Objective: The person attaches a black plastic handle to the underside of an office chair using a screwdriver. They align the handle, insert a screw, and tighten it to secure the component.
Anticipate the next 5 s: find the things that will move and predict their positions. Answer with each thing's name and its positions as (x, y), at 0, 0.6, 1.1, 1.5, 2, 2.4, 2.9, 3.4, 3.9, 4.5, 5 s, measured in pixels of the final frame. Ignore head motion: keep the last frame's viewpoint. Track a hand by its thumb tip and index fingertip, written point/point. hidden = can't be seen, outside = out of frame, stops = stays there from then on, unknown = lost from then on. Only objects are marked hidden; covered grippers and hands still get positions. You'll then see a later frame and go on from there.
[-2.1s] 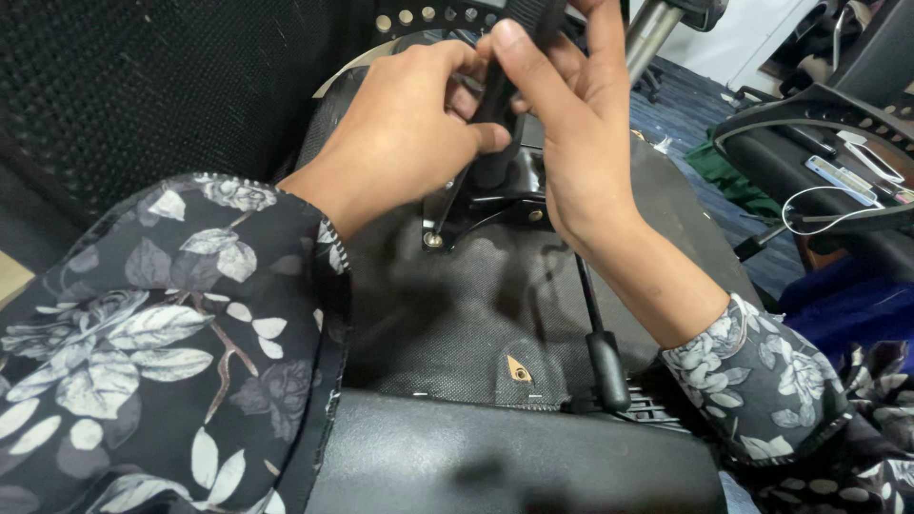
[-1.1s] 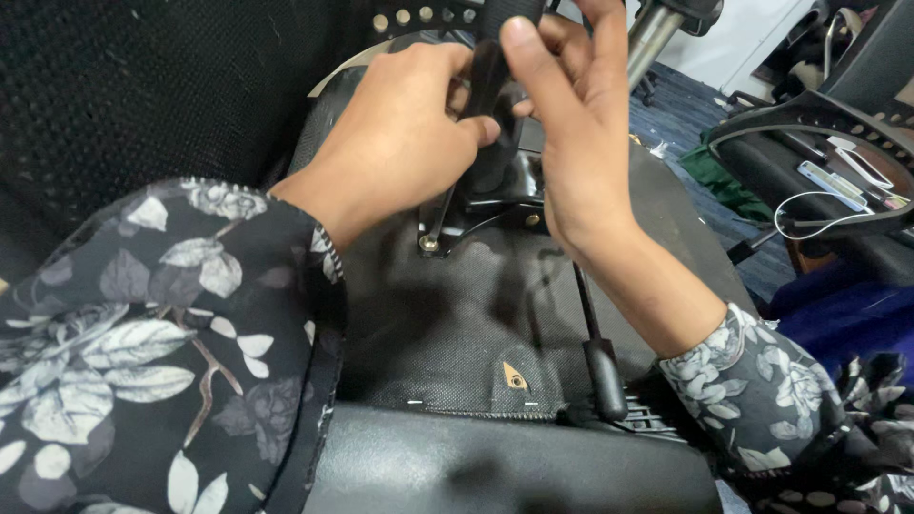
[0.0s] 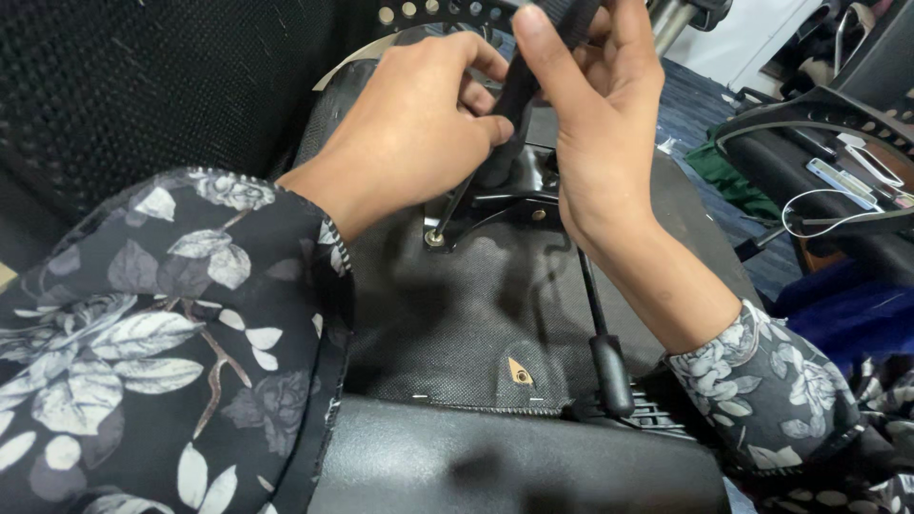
left hand: (497, 129)/(490, 79) (498, 134)/(488, 82) (495, 142)/(483, 91) (496, 119)/(493, 69) (493, 125)/(485, 102) (505, 131)/(495, 79) (504, 137)/(485, 67) (499, 142)/(486, 70) (505, 135)/(489, 64) (504, 117)/(499, 41) (487, 111)/(515, 45)
right hand: (537, 32)/(554, 1) (511, 30)/(543, 2) (525, 30)/outside (543, 23)/outside (550, 19)/outside (517, 33)/outside (521, 30)/outside (520, 33)/outside (524, 36)/outside (536, 27)/outside (559, 30)/outside

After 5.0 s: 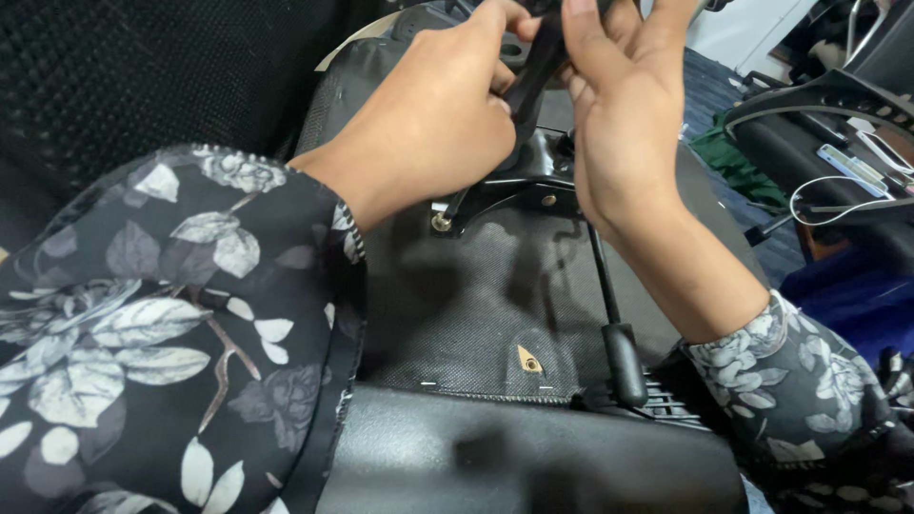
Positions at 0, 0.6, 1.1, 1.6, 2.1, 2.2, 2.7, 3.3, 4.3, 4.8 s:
left hand: (500, 98)/(531, 29) (493, 100)/(526, 24) (515, 120)/(514, 83) (529, 138)/(506, 78) (519, 144)/(502, 99) (520, 133)/(516, 88) (518, 119)/(511, 81) (515, 119)/(519, 67) (520, 109)/(530, 48) (525, 99)/(542, 48)
right hand: (579, 12)/outside (585, 8)/outside outside outside (579, 6)/outside (578, 1)/outside outside (592, 6)/outside outside (610, 2)/outside

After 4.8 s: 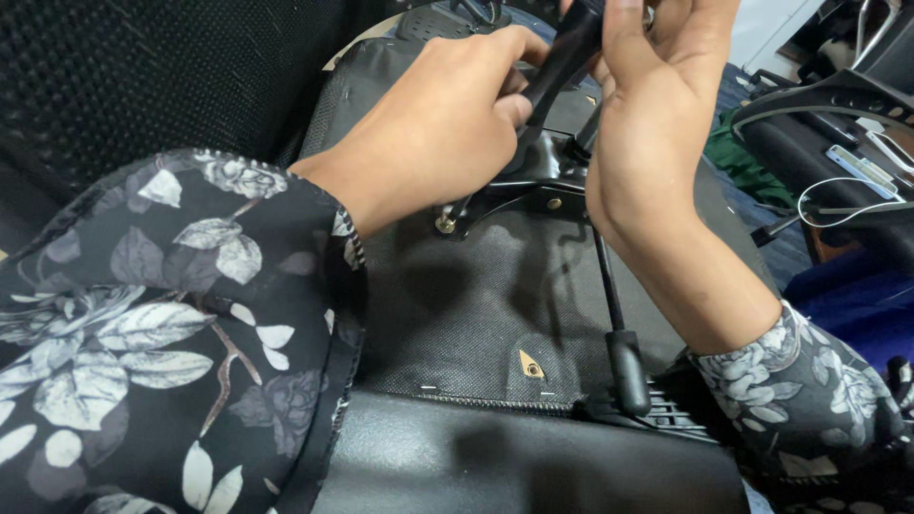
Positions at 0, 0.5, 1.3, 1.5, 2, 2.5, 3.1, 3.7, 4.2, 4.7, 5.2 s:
left hand: (531, 98)/(549, 45) (526, 125)/(526, 67) (530, 104)/(537, 33) (545, 113)/(544, 43) (515, 115)/(535, 54) (527, 105)/(548, 45) (540, 125)/(537, 60) (548, 140)/(525, 78) (519, 117)/(529, 80) (540, 137)/(524, 103) (519, 108)/(537, 66)
right hand: outside outside outside outside (600, 2)/outside outside outside outside outside outside outside

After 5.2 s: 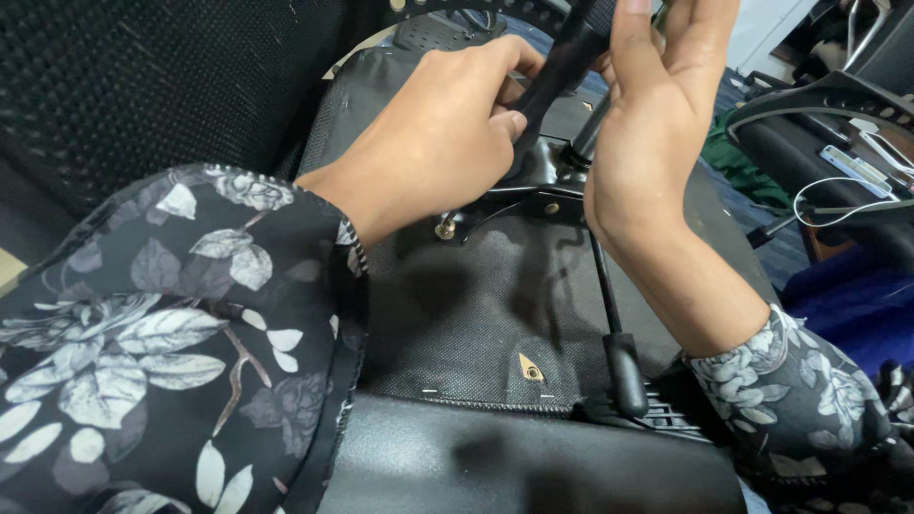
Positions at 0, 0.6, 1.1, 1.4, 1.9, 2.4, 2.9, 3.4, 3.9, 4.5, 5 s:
black-handled screwdriver: (550, 83) (547, 84) (545, 65) (538, 58) (533, 62) (528, 65) (533, 59) (540, 50) (544, 51) (535, 53) (529, 66)
left hand: (519, 115)/(536, 75) (533, 123)/(538, 90) (530, 83)/(531, 57) (529, 73)/(526, 35) (522, 76)/(523, 46) (515, 82)/(517, 52) (519, 83)/(520, 47) (517, 91)/(525, 49) (516, 96)/(521, 56) (519, 99)/(530, 72) (539, 141)/(538, 76)
right hand: (632, 4)/outside (597, 12)/outside outside outside outside (571, 1)/outside (572, 1)/outside (570, 21)/outside (572, 23)/outside (575, 36)/outside (552, 36)/outside

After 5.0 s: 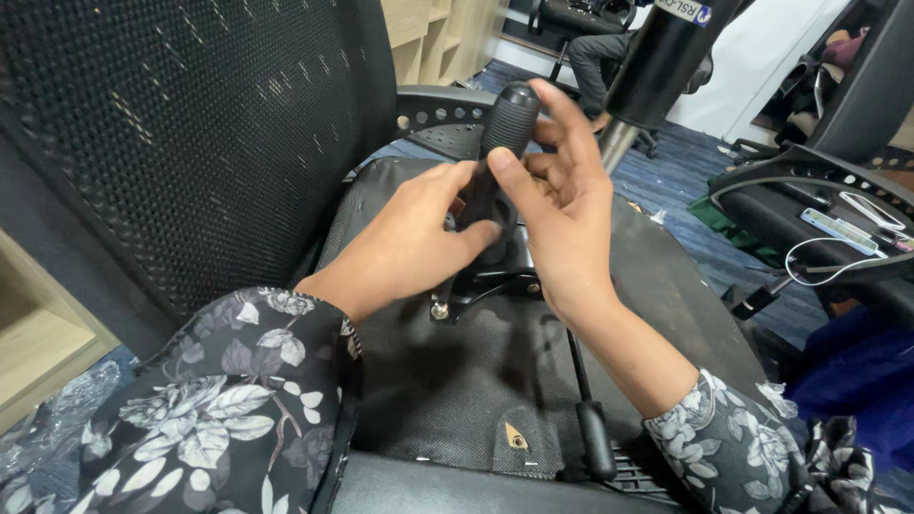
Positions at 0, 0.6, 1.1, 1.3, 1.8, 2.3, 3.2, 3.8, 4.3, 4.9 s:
left hand: (500, 231)/(496, 182) (494, 245)/(478, 216) (498, 222)/(488, 189) (501, 225)/(485, 197) (502, 230)/(485, 199) (500, 248)/(492, 224) (493, 220)/(468, 201) (496, 223)/(482, 200) (504, 225)/(507, 206) (505, 235)/(499, 201)
right hand: (498, 160)/(535, 87) (490, 171)/(513, 106) (507, 159)/(530, 89) (505, 158)/(528, 88) (505, 166)/(528, 95) (497, 168)/(529, 103) (501, 160)/(535, 90) (506, 154)/(537, 88) (529, 161)/(548, 91) (515, 155)/(537, 85)

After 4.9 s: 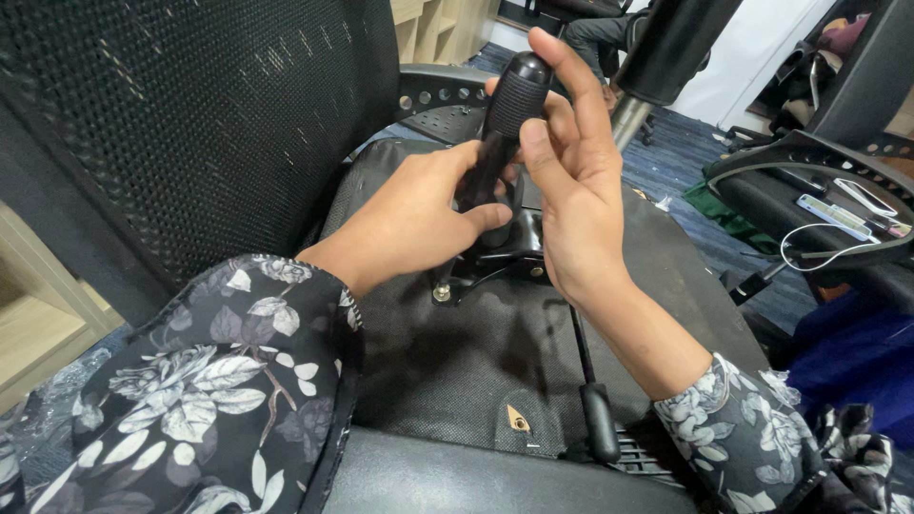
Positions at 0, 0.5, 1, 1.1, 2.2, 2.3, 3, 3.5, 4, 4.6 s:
left hand: (510, 213)/(503, 177) (515, 204)/(505, 161) (509, 203)/(492, 176) (512, 201)/(497, 170) (509, 202)/(502, 172) (506, 199)/(503, 169) (500, 222)/(472, 183) (510, 218)/(479, 171) (495, 203)/(478, 164) (493, 208)/(472, 168)
right hand: (523, 126)/(548, 49) (511, 134)/(547, 61) (512, 133)/(548, 59) (512, 133)/(548, 59) (508, 131)/(543, 54) (518, 127)/(544, 46) (523, 128)/(552, 61) (509, 138)/(549, 66) (514, 136)/(547, 48) (530, 132)/(535, 62)

